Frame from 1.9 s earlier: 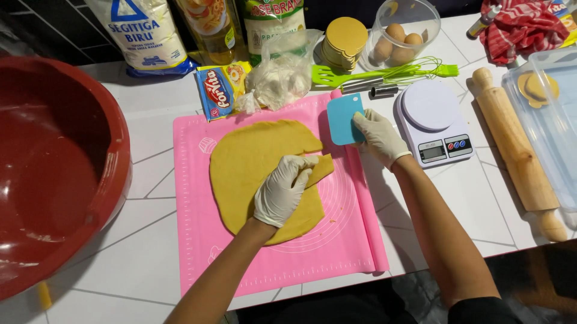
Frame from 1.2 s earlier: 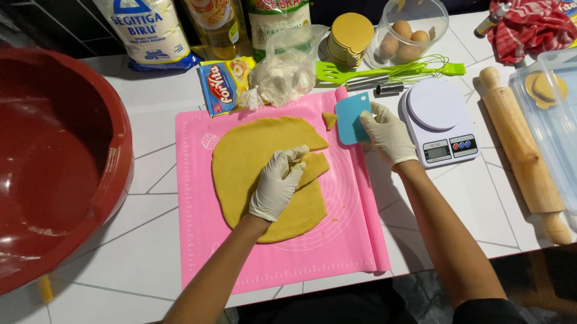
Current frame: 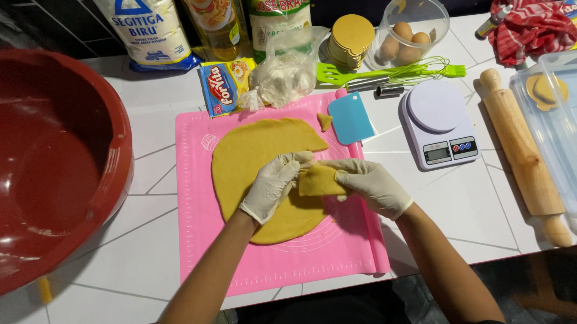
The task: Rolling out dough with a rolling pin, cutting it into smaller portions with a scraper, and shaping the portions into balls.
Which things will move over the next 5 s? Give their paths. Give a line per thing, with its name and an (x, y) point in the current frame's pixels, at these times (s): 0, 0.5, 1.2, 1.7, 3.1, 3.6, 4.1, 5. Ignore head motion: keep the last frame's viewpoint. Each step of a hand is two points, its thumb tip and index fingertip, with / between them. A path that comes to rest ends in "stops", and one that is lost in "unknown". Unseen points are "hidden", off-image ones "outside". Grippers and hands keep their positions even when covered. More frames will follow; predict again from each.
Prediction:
blue plastic dough scraper: (351, 118) (351, 118) (351, 118) (351, 118) (351, 118) (344, 118) (358, 151) (345, 150)
palm-sized portion of yellow dough: (321, 181) (438, 97) (444, 103) (444, 103) (340, 175) stops
left hand: (300, 161)/(305, 153) (290, 159)/(310, 160) (290, 160)/(309, 160) (291, 160)/(311, 159) (305, 169)/(309, 158) (330, 203)/(343, 177) stops
right hand: (328, 177)/(321, 164) (457, 93)/(449, 81) (507, 68)/(493, 74) (479, 82)/(483, 90) (348, 165)/(348, 162) (334, 124)/(370, 97) (366, 157)/(369, 162) (357, 163)/(362, 164)

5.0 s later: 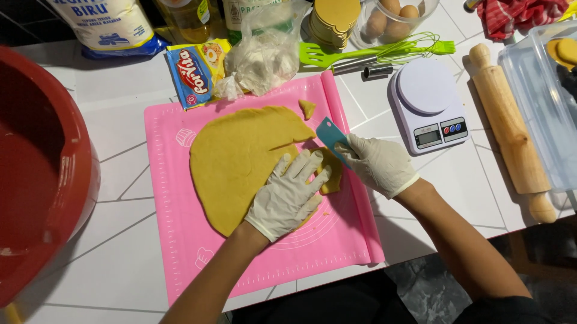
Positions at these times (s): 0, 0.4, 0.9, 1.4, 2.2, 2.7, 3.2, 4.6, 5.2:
blue plastic dough scraper: (334, 140) (333, 139) (333, 124) (343, 137) (356, 98) (362, 104) (366, 102) stops
palm-sized portion of yellow dough: (330, 171) (330, 171) (329, 171) (329, 171) (330, 170) (325, 169) (324, 169) (433, 83) (431, 83)
left hand: (322, 198)/(332, 170) (322, 199)/(331, 170) (321, 198)/(329, 171) (322, 197)/(329, 171) (322, 196)/(330, 170) (304, 183)/(305, 154) (277, 175)/(278, 148) (273, 171)/(267, 143) (273, 172)/(269, 146)
right hand: (347, 153)/(352, 154) (343, 154)/(348, 151) (342, 134)/(347, 129) (354, 147)/(362, 146) (371, 100)/(371, 98) (369, 104)/(392, 101) (326, 177)/(321, 148) (452, 77)/(482, 72) (495, 46)/(488, 49)

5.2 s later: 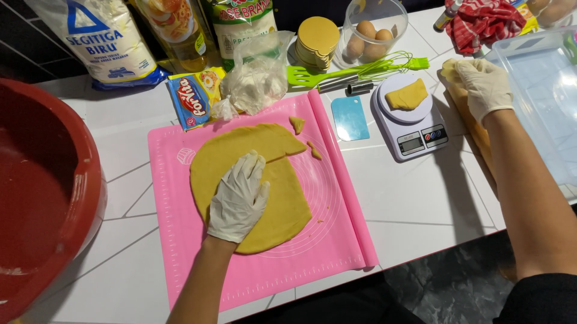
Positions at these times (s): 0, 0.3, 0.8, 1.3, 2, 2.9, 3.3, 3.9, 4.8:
palm-sized portion of yellow dough: (407, 95) (407, 95) (404, 95) (399, 97) (382, 109) (282, 120) (288, 101) (289, 101) (275, 101)
left hand: (265, 183)/(261, 159) (265, 182)/(261, 159) (265, 182)/(260, 160) (267, 185)/(263, 162) (267, 183)/(263, 162) (258, 170)/(251, 138) (264, 103)/(263, 101) (279, 98)/(276, 97) (281, 103)/(273, 85)
right hand: (458, 60)/(453, 62) (450, 62)/(449, 69) (421, 82)/(426, 93) (380, 107)/(401, 92) (369, 124)/(372, 99) (283, 103)/(273, 95) (281, 81)/(256, 72) (276, 116)/(271, 77) (265, 104)/(269, 80)

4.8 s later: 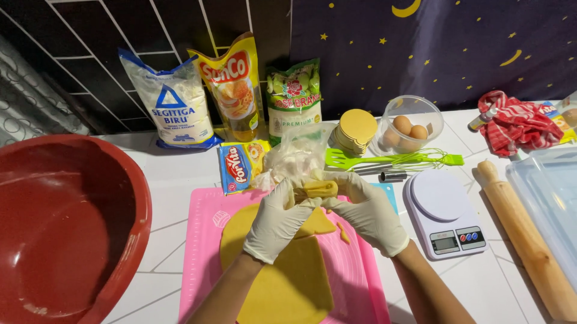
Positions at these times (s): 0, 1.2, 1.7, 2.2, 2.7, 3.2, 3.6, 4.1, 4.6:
palm-sized portion of yellow dough: (317, 189) (322, 198) (363, 294) (380, 302) (321, 197) (308, 177) (310, 186) stops
left hand: (326, 199)/(320, 182) (319, 200)/(319, 190) (329, 236)/(335, 210) (329, 237)/(327, 203) (324, 215)/(313, 174) (310, 191)/(301, 167) (314, 196)/(309, 180) (306, 196)/(302, 185) (317, 198)/(312, 183)
right hand: (311, 198)/(317, 176) (322, 197)/(323, 180) (383, 285)/(350, 261) unknown

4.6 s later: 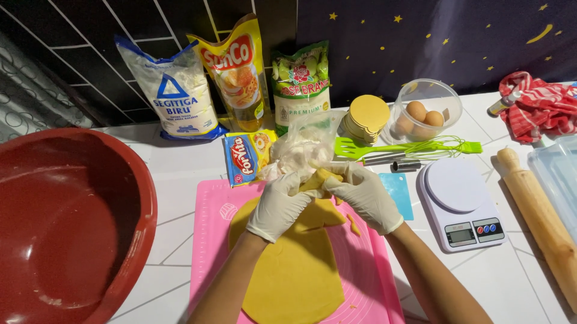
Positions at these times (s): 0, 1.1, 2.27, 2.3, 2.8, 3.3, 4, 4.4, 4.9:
palm-sized portion of yellow dough: (320, 181) (318, 182) (318, 186) (318, 192) (289, 200) (271, 192) (293, 190) (255, 177) (261, 181)
left hand: (327, 192)/(320, 176) (316, 193)/(310, 182) (309, 180)/(306, 176) (308, 178)/(305, 176) (276, 158)/(287, 180) (255, 153)/(278, 156) (302, 153)/(309, 150) (247, 141)/(256, 178) (248, 142)/(260, 175)
right hand: (320, 182)/(317, 168) (316, 179)/(320, 166) (309, 185)/(312, 171) (308, 193)/(311, 177) (365, 161)/(357, 159) (438, 133)/(323, 122) (343, 145)/(350, 99) (360, 144)/(339, 174) (334, 140)/(322, 155)

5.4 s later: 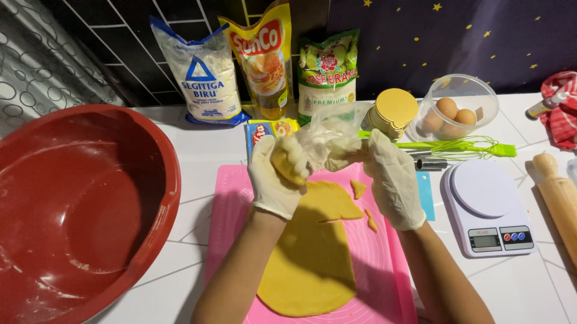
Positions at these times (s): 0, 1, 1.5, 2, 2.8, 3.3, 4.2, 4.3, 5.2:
palm-sized portion of yellow dough: (286, 166) (287, 157) (294, 165) (291, 154) (279, 174) (285, 165) (288, 160) (282, 162) (275, 171)
left hand: (270, 134)/(283, 149) (270, 125)/(294, 133) (281, 124)/(298, 147) (284, 128)/(299, 131) (266, 128)/(275, 169) (275, 125)/(283, 148) (277, 128)/(296, 126) (269, 126)/(291, 135) (266, 132)/(274, 162)
right hand: (372, 140)/(363, 153) (376, 131)/(357, 144) (373, 125)/(352, 146) (376, 130)/(357, 149) (371, 130)/(356, 153) (337, 139)/(338, 154) (339, 142)/(339, 145) stops

